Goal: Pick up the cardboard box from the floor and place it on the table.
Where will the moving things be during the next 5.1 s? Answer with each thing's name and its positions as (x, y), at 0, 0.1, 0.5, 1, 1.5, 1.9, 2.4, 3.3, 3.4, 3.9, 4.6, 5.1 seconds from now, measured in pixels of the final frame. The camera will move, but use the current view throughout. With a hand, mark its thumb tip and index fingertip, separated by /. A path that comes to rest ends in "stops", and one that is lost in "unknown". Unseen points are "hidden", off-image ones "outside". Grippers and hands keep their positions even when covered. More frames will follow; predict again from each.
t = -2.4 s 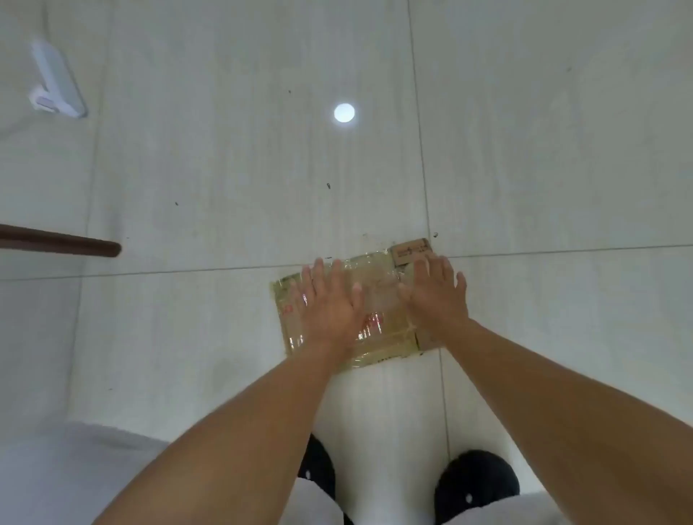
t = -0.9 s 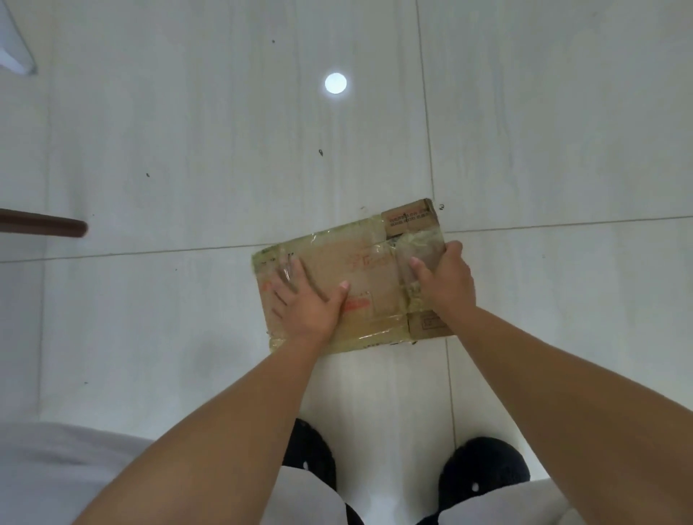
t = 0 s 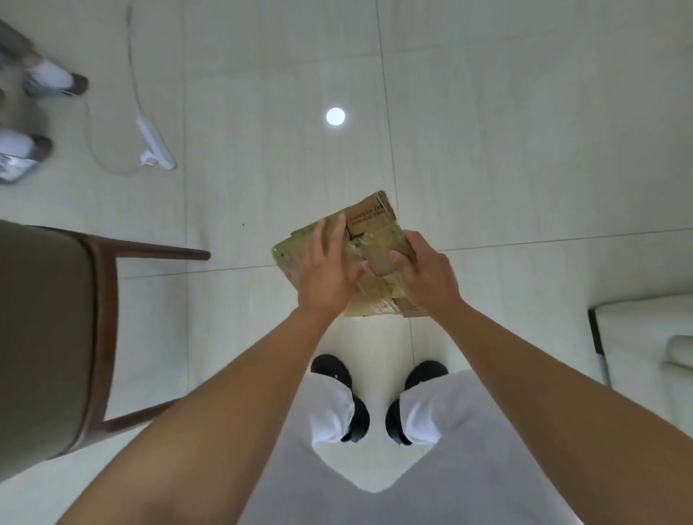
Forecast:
small brown cardboard box: (352, 258) (345, 254) (287, 237) (123, 25) hidden hidden outside outside outside outside outside outside
left hand: (368, 261)/(338, 215) (363, 261)/(325, 201) (255, 224)/(241, 125) outside outside outside outside outside outside outside outside outside
right hand: (395, 252)/(395, 243) (402, 246)/(397, 233) (339, 210)/(323, 211) outside unknown

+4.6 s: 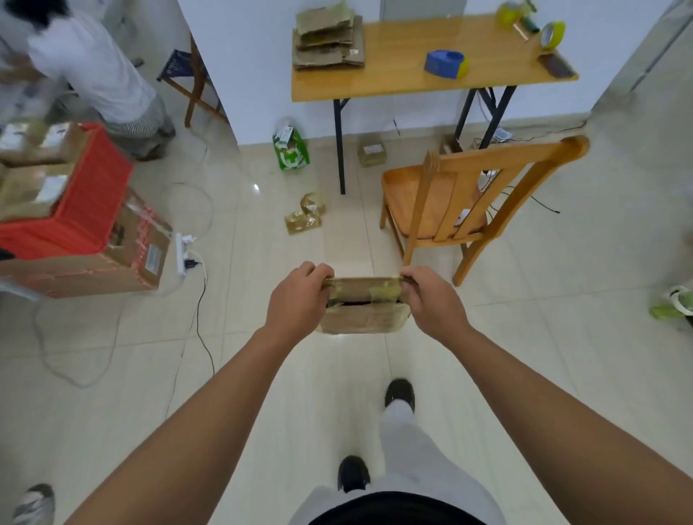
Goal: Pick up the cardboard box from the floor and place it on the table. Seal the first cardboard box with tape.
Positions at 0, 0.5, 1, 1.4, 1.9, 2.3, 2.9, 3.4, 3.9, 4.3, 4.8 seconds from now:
small brown cardboard box: (365, 306) (374, 189) (352, 129) (333, 78) (357, 30) (369, 2) outside outside outside outside outside
left hand: (327, 286)/(330, 278) (344, 174)/(343, 171) (325, 113)/(324, 109) (311, 64)/(312, 61) (343, 10)/(344, 6) outside outside outside outside outside outside
right hand: (406, 284)/(399, 275) (404, 169)/(397, 165) (377, 107)/(370, 105) (358, 62)/(353, 61) (384, 11)/(381, 12) outside outside outside outside outside outside

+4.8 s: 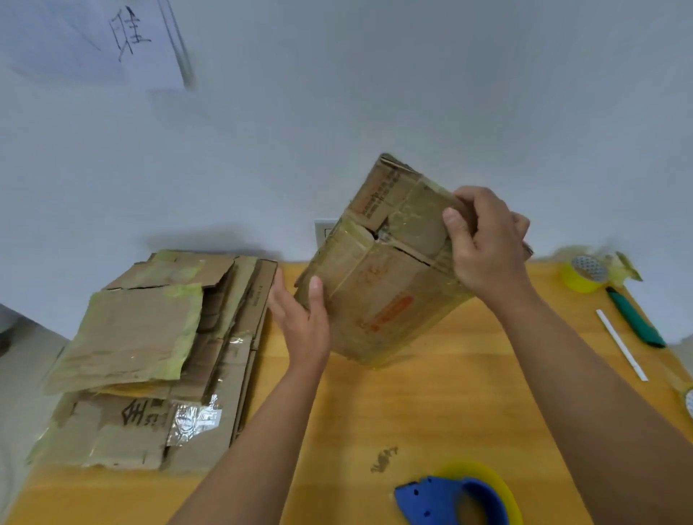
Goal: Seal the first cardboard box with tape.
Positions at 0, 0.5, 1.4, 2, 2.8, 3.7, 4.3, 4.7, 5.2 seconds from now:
small brown cardboard box: (392, 263) (370, 314) (417, 404) (414, 406) (407, 388) (402, 390) (396, 363) (397, 359) (403, 384)
left hand: (314, 279)/(279, 268) (310, 295)/(257, 287) (366, 388)/(315, 359) (335, 382)/(315, 363) (330, 357)/(321, 312) (363, 378)/(327, 334) (308, 357)/(307, 341) (299, 348)/(293, 329) (345, 399)/(332, 346)
right hand: (452, 211)/(450, 200) (455, 286)/(457, 273) (489, 392)/(491, 379) (503, 387)/(484, 371) (476, 352)/(505, 318) (462, 372)/(495, 329) (496, 346)/(499, 327) (487, 352)/(505, 316) (486, 349)/(478, 348)

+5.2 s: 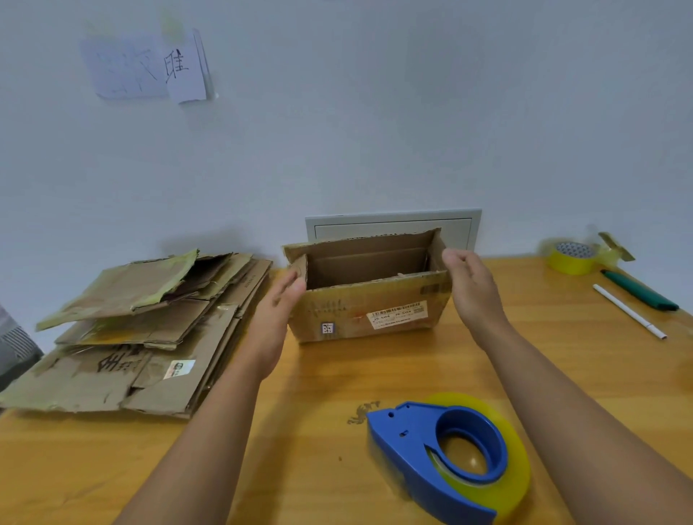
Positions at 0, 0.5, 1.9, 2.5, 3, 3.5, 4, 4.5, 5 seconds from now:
small brown cardboard box: (368, 292) (363, 294) (369, 323) (371, 319) (365, 333) (358, 373) (372, 371) (375, 367) (379, 367)
blue tape dispenser with yellow tape roll: (448, 452) (448, 452) (448, 452) (448, 452) (438, 455) (435, 445) (428, 324) (386, 299) (386, 300)
left hand: (303, 279)/(302, 266) (300, 271)/(298, 288) (334, 300)/(302, 276) (344, 317)/(334, 281) (340, 332)/(329, 295) (328, 365)/(300, 324) (327, 351)/(317, 309) (356, 333)/(310, 287) (316, 306)/(318, 287)
right hand: (445, 253)/(440, 257) (423, 267)/(426, 259) (409, 294)/(425, 273) (412, 307)/(432, 275) (412, 455)/(430, 417) (429, 501)/(461, 486) (435, 380)/(446, 351) (381, 324)/(391, 310) (382, 320)/(384, 278)

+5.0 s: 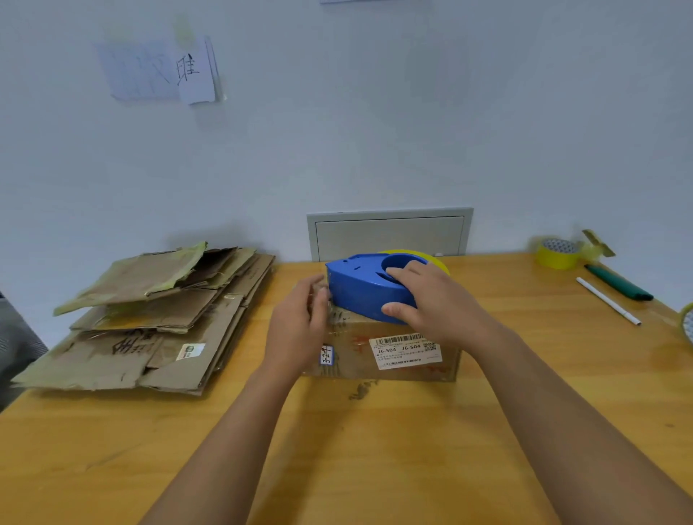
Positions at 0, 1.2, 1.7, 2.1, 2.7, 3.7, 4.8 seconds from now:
small brown cardboard box: (379, 341) (372, 335) (372, 335) (372, 335) (372, 335) (359, 330) (365, 326)
blue tape dispenser with yellow tape roll: (384, 286) (380, 265) (390, 273) (394, 270) (379, 272) (363, 267) (394, 276)
left hand: (321, 289)/(323, 273) (277, 273)/(279, 265) (274, 265)/(283, 270) (275, 268)/(282, 269) (270, 289)/(280, 290) (311, 307)/(298, 272) (357, 317)/(339, 277)
right hand: (382, 301)/(383, 264) (365, 245)/(351, 227) (361, 255)/(355, 236) (375, 252)/(375, 224) (352, 252)/(351, 230) (339, 239)/(341, 223) (377, 237)/(373, 230)

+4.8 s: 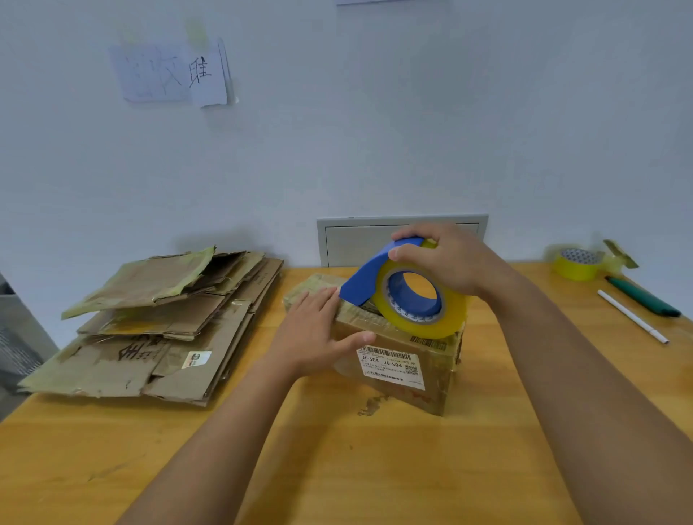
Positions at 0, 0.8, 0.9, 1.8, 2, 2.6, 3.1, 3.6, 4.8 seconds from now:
small brown cardboard box: (377, 341) (366, 325) (367, 324) (374, 323) (377, 322) (377, 320) (378, 315) (383, 297) (375, 295)
blue tape dispenser with yellow tape roll: (407, 288) (413, 279) (420, 281) (449, 293) (451, 300) (469, 317) (463, 332) (467, 355) (449, 382)
left hand: (368, 331)/(350, 287) (363, 313)/(345, 280) (364, 311)/(348, 278) (393, 327)/(376, 288) (397, 326)/(386, 279) (418, 334)/(407, 293) (415, 331)/(408, 291) (399, 307)/(406, 287) (413, 307)/(405, 287)
right hand: (391, 248)/(388, 240) (398, 235)/(398, 231) (406, 241)/(404, 232) (428, 249)/(427, 245) (437, 257)/(435, 242) (459, 275)/(458, 260) (460, 313)/(467, 285) (467, 346)/(478, 319) (438, 349)/(441, 330)

